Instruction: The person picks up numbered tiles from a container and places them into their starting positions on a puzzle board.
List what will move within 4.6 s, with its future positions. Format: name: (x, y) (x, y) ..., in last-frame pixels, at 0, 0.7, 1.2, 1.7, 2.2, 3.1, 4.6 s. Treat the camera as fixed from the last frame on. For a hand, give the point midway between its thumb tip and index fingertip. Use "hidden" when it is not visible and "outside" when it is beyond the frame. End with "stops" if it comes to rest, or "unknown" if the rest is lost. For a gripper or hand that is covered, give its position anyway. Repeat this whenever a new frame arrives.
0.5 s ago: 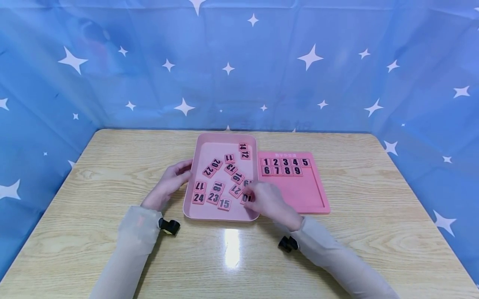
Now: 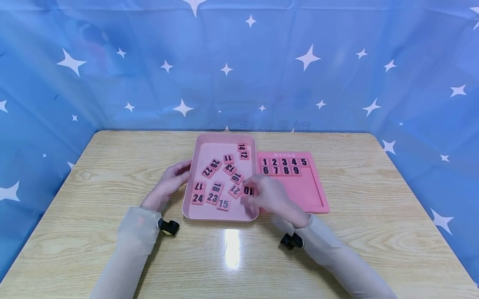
pink number 10 tile: (249, 191) (294, 182) (300, 186) (300, 188) (305, 188) (307, 187) (307, 170)
right hand: (249, 192) (296, 183) (303, 186) (305, 191) (309, 191) (314, 188) (317, 173)

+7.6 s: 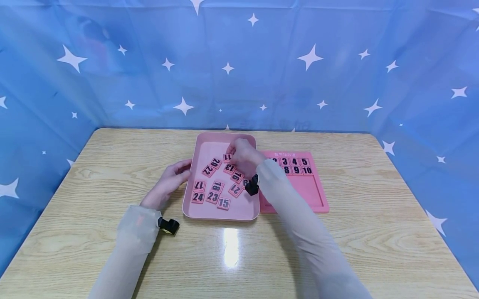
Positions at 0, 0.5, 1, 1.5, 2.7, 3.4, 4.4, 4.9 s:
pink number 11 tile: (228, 157) (230, 148) (249, 147) (270, 163) (275, 182) (273, 182) (268, 179) (268, 179)
right hand: (233, 159) (235, 152) (255, 151) (277, 167) (280, 186) (282, 186) (278, 186) (278, 183)

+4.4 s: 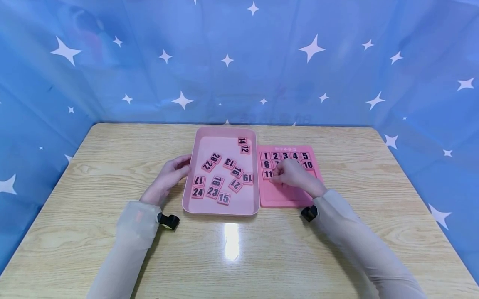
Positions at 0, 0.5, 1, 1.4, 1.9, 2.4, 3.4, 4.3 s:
right hand: (279, 181) (279, 179) (259, 147) (247, 146) (249, 151) (248, 149) (245, 148) (242, 153)

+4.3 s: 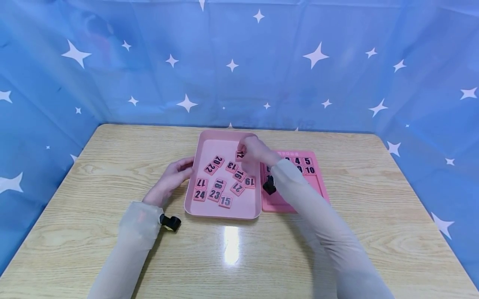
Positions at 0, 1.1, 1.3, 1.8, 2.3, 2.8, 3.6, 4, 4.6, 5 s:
pink number 12 tile: (240, 155) (278, 174) (281, 181) (286, 188) (288, 188) (283, 181) stops
right hand: (245, 156) (284, 174) (289, 179) (296, 189) (294, 191) (291, 183) stops

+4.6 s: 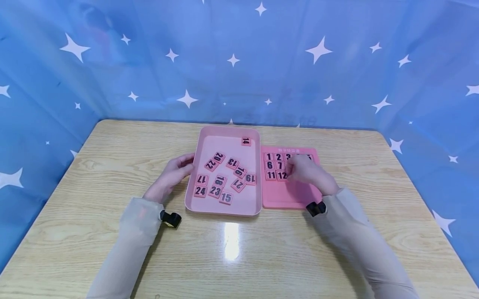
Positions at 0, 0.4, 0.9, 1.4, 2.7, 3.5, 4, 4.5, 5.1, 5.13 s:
pink number 13 tile: (233, 163) (233, 163) (233, 163) (233, 163) (233, 163) (242, 157) (274, 165) (296, 178) (300, 183) (300, 183)
right hand: (295, 178) (291, 178) (272, 160) (244, 158) (238, 166) (249, 161) (283, 168) (305, 181) (308, 186) (307, 186)

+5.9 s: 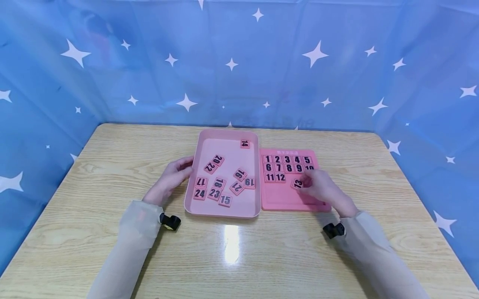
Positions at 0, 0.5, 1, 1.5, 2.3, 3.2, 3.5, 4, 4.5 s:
pink number 13 tile: (298, 184) (294, 180) (291, 177) (291, 177) hidden hidden hidden hidden hidden
right hand: (305, 187) (302, 186) (302, 183) (300, 169) (253, 140) (252, 145) stops

